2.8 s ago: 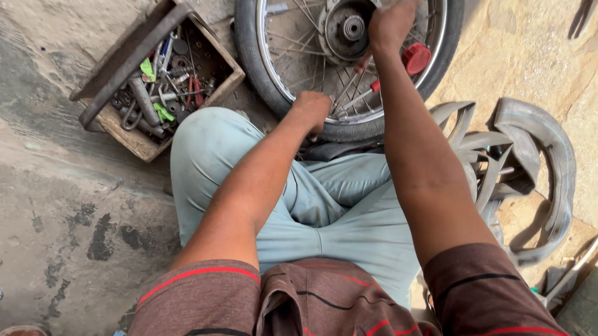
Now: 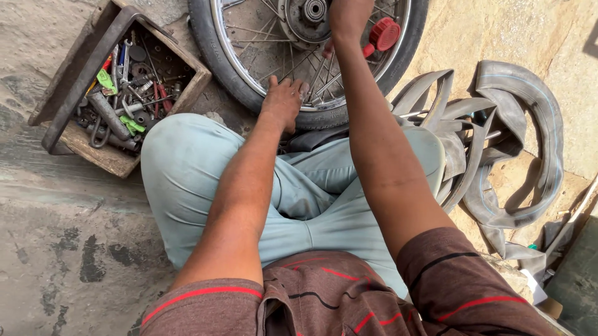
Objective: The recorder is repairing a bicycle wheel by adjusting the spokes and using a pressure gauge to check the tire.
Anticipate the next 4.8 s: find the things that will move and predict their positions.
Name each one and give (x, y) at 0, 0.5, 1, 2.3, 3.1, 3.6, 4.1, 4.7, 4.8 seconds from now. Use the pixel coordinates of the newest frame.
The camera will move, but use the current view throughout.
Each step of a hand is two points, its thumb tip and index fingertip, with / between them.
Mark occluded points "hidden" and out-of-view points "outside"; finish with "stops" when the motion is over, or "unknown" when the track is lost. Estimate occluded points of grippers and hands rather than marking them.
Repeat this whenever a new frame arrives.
red tire pressure gauge: (374, 47) (374, 47) (374, 47) (386, 97) (377, 60) (348, 59) (343, 24) (338, 27) (336, 26)
yellow air hose with nozzle: hidden hidden (335, 36) (389, 62) stops
left hand: (287, 129)/(302, 85) (284, 130)/(301, 82) (306, 101)/(300, 88) (301, 102)/(309, 98) (308, 97)/(311, 78) (294, 90)/(300, 72) (292, 93)/(290, 82) (267, 126)/(286, 72) (268, 123)/(285, 74)

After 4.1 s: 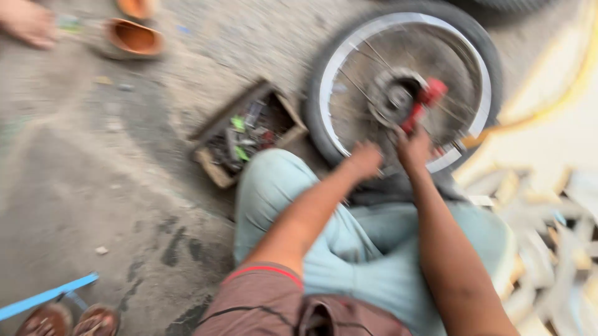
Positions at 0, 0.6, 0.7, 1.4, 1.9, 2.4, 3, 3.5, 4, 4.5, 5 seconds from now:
red tire pressure gauge: (418, 110) (412, 111) (410, 111) (409, 110) (438, 104) (435, 99) stops
yellow air hose with nozzle: (465, 143) (465, 143) (465, 143) (465, 143) (465, 143) (464, 146) (470, 139) (401, 121) (397, 128) (435, 78) (422, 87)
left hand: (375, 166)/(374, 158) (348, 187)/(372, 148) (349, 186)/(371, 149) (348, 183)/(367, 152) (365, 190)/(370, 159) (372, 178)/(374, 166) (363, 173)/(380, 152) (358, 199)/(376, 153) (354, 191)/(371, 159) stops
right hand: (395, 127)/(407, 126) (387, 128)/(400, 122) (385, 129)/(397, 126) (378, 134)/(389, 133) (409, 127)/(416, 127) (459, 141)/(478, 152) (500, 122)/(478, 120) (419, 71)/(414, 80) (413, 79)/(411, 85) (424, 74)/(427, 81) (404, 93)/(420, 87)

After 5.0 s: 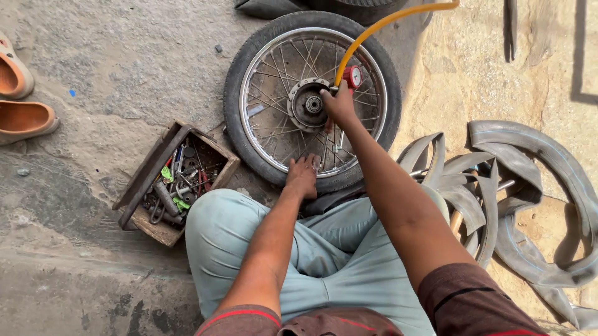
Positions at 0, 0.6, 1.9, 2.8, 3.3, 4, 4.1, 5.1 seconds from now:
red tire pressure gauge: (351, 84) (351, 84) (345, 76) (327, 96) (329, 107) (344, 87) stops
yellow air hose with nozzle: (335, 87) (410, 132) hidden (388, 125) (388, 125) (388, 125) (403, 112) (324, 122)
left hand: (311, 193)/(318, 161) (310, 178)/(318, 158) (327, 150)/(325, 130) (309, 180)/(312, 151) (304, 191)/(308, 155) (304, 194)/(308, 152) (304, 194)/(307, 156) (310, 193)/(314, 153)
right hand: (324, 95)/(336, 87) (376, 128)/(383, 138) (327, 103)/(330, 109) (319, 133)/(327, 141) (308, 148)/(319, 150) (347, 107)/(351, 111) (368, 102)/(375, 108) (320, 93)/(323, 99)

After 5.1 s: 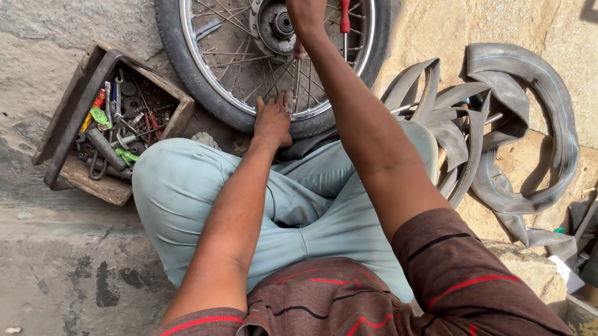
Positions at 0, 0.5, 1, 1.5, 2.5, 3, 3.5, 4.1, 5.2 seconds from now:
red tire pressure gauge: (345, 13) (345, 13) (345, 13) (345, 13) (345, 13) (365, 1) (334, 21) (315, 22) (308, 36)
yellow air hose with nozzle: (301, 43) (303, 43) (305, 44) (304, 42) (399, 40) (389, 52) stops
left hand: (283, 135)/(288, 86) (281, 135)/(286, 91) (280, 135)/(285, 92) (278, 132)/(284, 90) (284, 106)/(289, 90) (275, 104)/(285, 72) (283, 134)/(276, 78) (275, 131)/(281, 87) (266, 143)/(267, 97)

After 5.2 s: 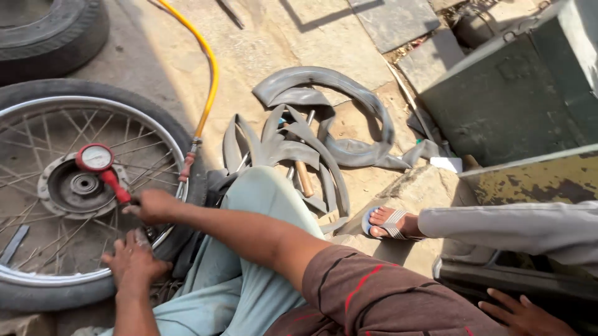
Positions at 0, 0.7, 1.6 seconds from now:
red tire pressure gauge: (111, 179) (108, 178) (120, 164)
left hand: (173, 267)/(145, 230) (165, 267)/(136, 229) (167, 250)/(147, 216)
right hand: (128, 212)/(136, 205) (127, 215)/(130, 206) (135, 201)/(146, 199)

